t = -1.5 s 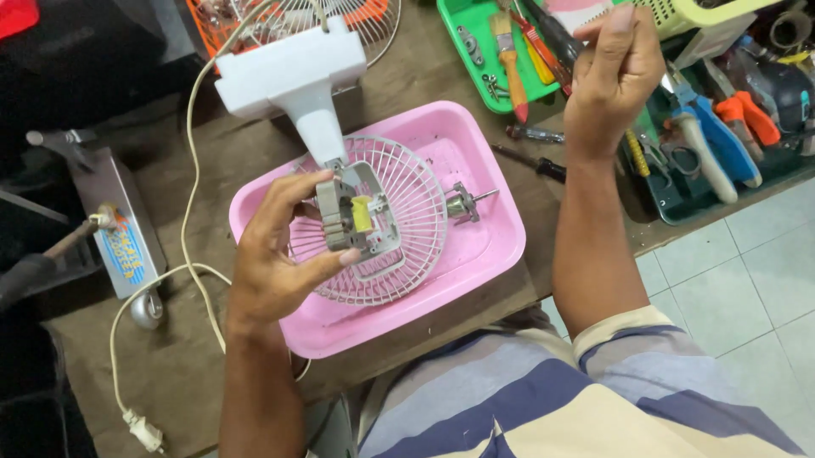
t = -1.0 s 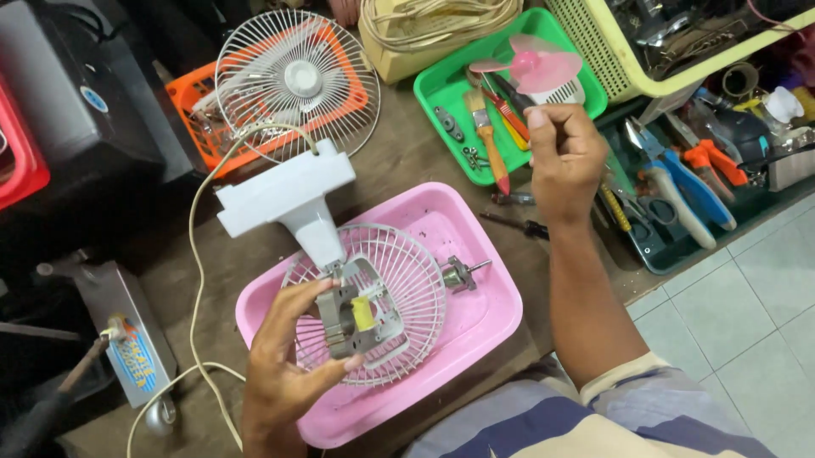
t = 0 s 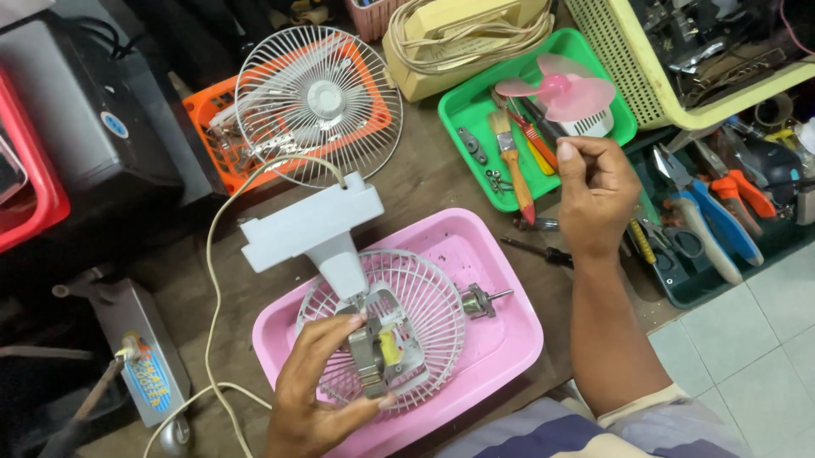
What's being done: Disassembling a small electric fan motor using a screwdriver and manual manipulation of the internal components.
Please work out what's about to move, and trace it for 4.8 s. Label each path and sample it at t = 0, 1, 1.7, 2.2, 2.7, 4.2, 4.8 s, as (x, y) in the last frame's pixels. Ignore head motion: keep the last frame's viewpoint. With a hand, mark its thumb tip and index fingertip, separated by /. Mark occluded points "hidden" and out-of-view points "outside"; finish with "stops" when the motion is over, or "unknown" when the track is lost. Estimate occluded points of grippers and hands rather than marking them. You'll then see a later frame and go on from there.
large black screwdriver with translucent end: (555, 137) (547, 145) (569, 161) stops
motor stator with yellow coil: (373, 354) (366, 367) (368, 359) (373, 355) (370, 357) (380, 356) (389, 333)
left hand: (393, 397)/(355, 319) (392, 398)/(355, 334) (395, 394)/(356, 327) (399, 389)/(361, 324) (395, 389)/(357, 326) (409, 411)/(361, 341) (410, 385)/(354, 332)
right hand: (567, 146)/(565, 141) (512, 166)/(536, 171) (520, 355)/(490, 314) unknown

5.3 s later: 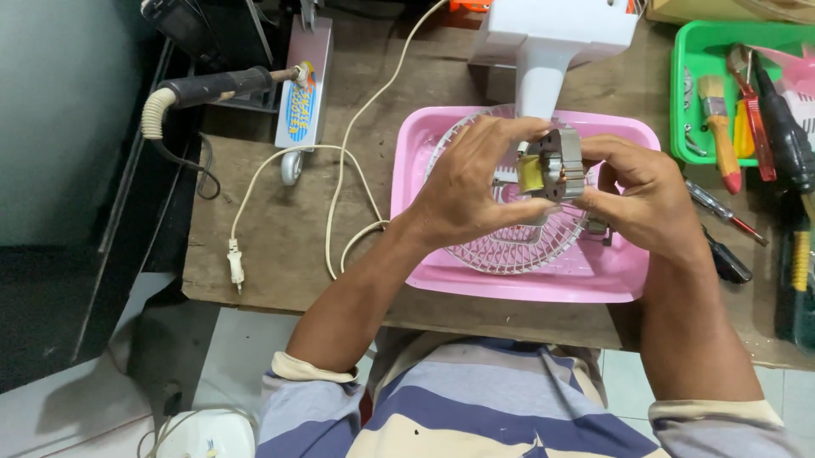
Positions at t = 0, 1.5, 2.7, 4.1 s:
left hand: (553, 210)/(544, 126) (545, 211)/(529, 133) (531, 197)/(534, 162) (530, 197)/(531, 163)
right hand: (572, 190)/(564, 153) (564, 199)/(565, 143) (549, 217)/(569, 133) (552, 217)/(572, 133)

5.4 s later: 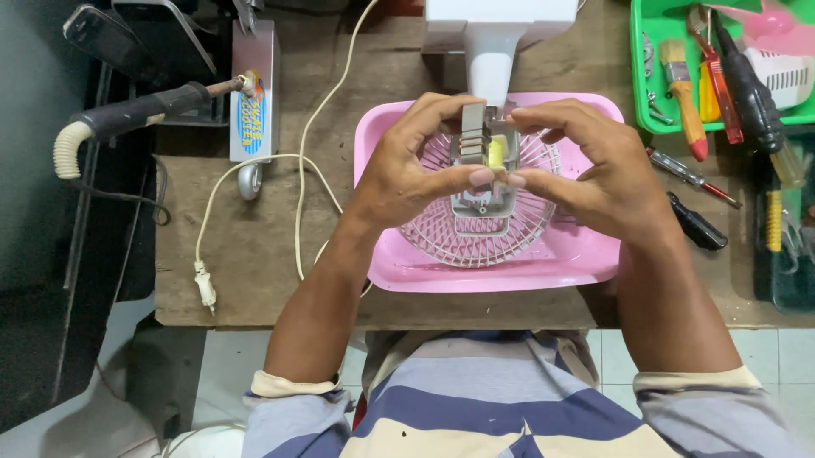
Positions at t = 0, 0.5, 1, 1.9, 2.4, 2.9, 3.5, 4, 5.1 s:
motor stator with yellow coil: (479, 144) (474, 137) (473, 137) (476, 138) (482, 143) (484, 147) (483, 177) (490, 180) (484, 175)
left hand: (488, 175)/(482, 104) (479, 155)/(473, 101) (481, 155)/(474, 99) (489, 166)/(480, 102) (500, 187)/(487, 105) (504, 194)/(490, 106) (493, 223)/(487, 134) (495, 215)/(489, 170) (478, 187)/(497, 186)
right hand: (511, 177)/(515, 119) (504, 177)/(512, 131) (507, 170)/(517, 122) (504, 172)/(512, 114) (505, 178)/(517, 113) (507, 182)/(519, 111) (507, 197)/(514, 130) (506, 178)/(515, 151) (529, 127)/(513, 125)

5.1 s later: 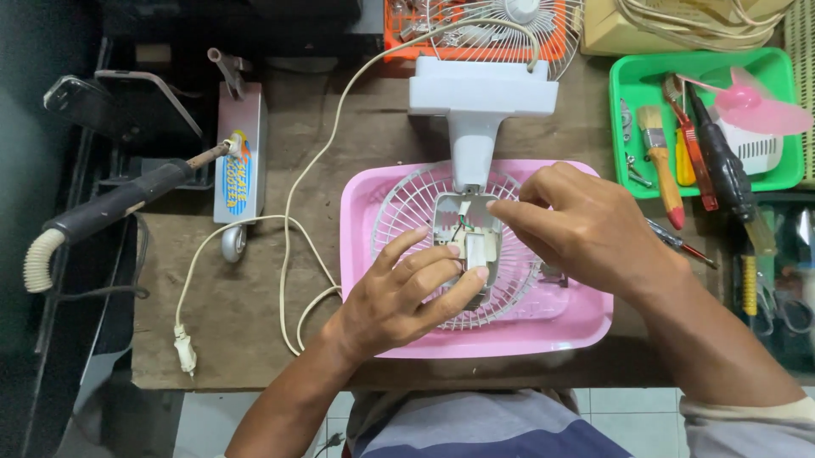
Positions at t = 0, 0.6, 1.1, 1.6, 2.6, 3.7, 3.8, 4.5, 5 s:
motor stator with yellow coil: (469, 265) (466, 263) (470, 270) (483, 257) (497, 241) (466, 265) (464, 264) (464, 265) (472, 259)
left hand: (463, 274)/(481, 278) (466, 274)/(478, 273) (473, 308)/(468, 246) (499, 301)/(486, 218) (471, 267)/(460, 204) (451, 288)/(444, 223) (459, 302)/(450, 230) (476, 318)/(455, 234) (460, 295)/(468, 225)
right hand: (513, 209)/(498, 209) (481, 201)/(464, 207) (502, 281)/(488, 225) (482, 290)/(493, 218) (493, 275)/(504, 203) (468, 285)/(474, 233) (466, 285)/(474, 233) (471, 288)/(473, 231) (473, 286)/(482, 228)

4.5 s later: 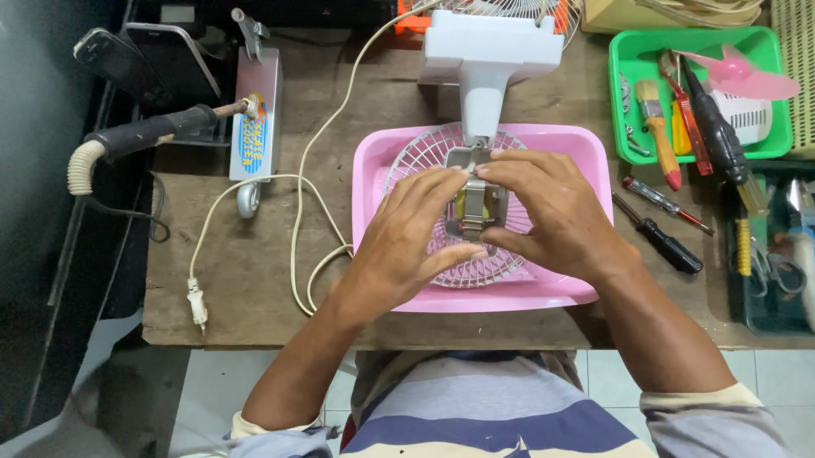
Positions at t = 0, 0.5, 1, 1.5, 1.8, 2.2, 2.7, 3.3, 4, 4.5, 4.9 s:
motor stator with yellow coil: (474, 206) (481, 204) (485, 206) (485, 207) (486, 208) (478, 207) (475, 213) (484, 211) (488, 210) stops
small gray metal bearing bracket: (625, 94) (625, 94) (625, 94) (624, 90) (643, 86) (597, 144) (485, 209) (458, 206) (473, 210) stops
left hand: (485, 254)/(466, 174) (468, 245)/(478, 168) (472, 243)/(487, 170) (490, 252)/(487, 174) (490, 252)/(495, 167) (499, 244)/(477, 163) (505, 242)/(471, 170) (473, 242)/(460, 166) (467, 244)/(479, 179) (476, 250)/(484, 178) (475, 242)/(482, 178)
right hand: (479, 233)/(483, 175) (481, 231)/(491, 171) (666, 77)/(656, 81) (630, 86)/(636, 101) (640, 79)/(652, 101) (594, 146)/(608, 155) (486, 213)/(503, 224) (517, 184)/(518, 191) (513, 258)/(509, 182) (502, 259)/(497, 188) (510, 247)/(500, 190)

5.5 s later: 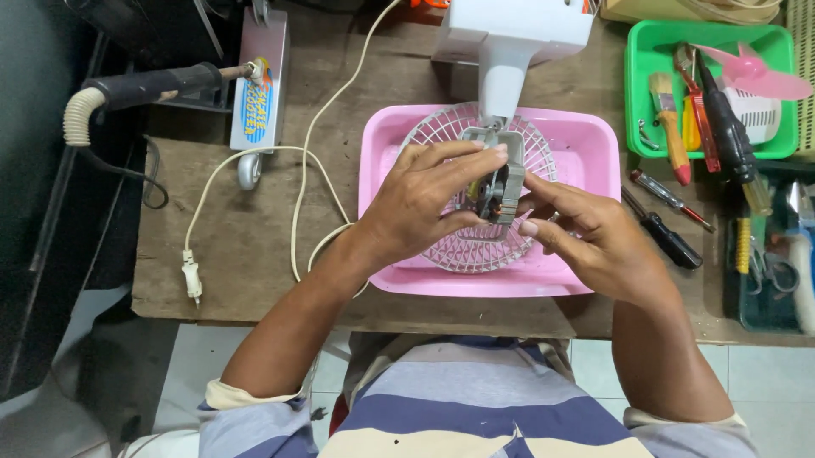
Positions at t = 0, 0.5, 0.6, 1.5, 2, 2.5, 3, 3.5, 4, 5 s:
small gray metal bearing bracket: (492, 193) (491, 194) (490, 194) (474, 190) (472, 191) (469, 191) (470, 191) (471, 189) stops
metal rotor with shaft and bracket: hidden hidden hidden (568, 218) (604, 203) (546, 193) (534, 192) (526, 191) stops
right hand: (524, 230)/(515, 174) (528, 227)/(518, 173) (530, 224)/(519, 174) (580, 241)/(578, 192) (604, 236)/(621, 176) (541, 222)/(562, 161) (533, 223)/(550, 157) (531, 216)/(537, 159) stops

